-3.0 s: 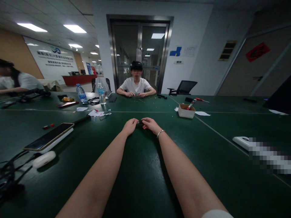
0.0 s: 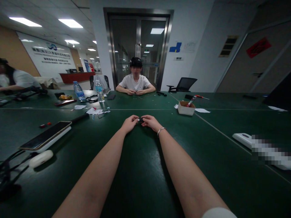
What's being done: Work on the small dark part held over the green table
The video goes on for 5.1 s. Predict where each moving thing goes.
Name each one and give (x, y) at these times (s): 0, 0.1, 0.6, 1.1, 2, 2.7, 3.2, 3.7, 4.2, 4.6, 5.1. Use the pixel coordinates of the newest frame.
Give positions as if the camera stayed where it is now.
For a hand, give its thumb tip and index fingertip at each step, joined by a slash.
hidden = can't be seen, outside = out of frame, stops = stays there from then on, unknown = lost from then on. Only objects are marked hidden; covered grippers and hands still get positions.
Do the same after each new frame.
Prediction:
left hand: (138, 120)/(139, 118) (137, 118)/(139, 119) (137, 120)/(138, 118) (137, 120)/(138, 119) (137, 119)/(136, 118) (137, 121)/(137, 118) (137, 119)/(137, 120) (136, 117)/(136, 120) (136, 117)/(136, 123) stops

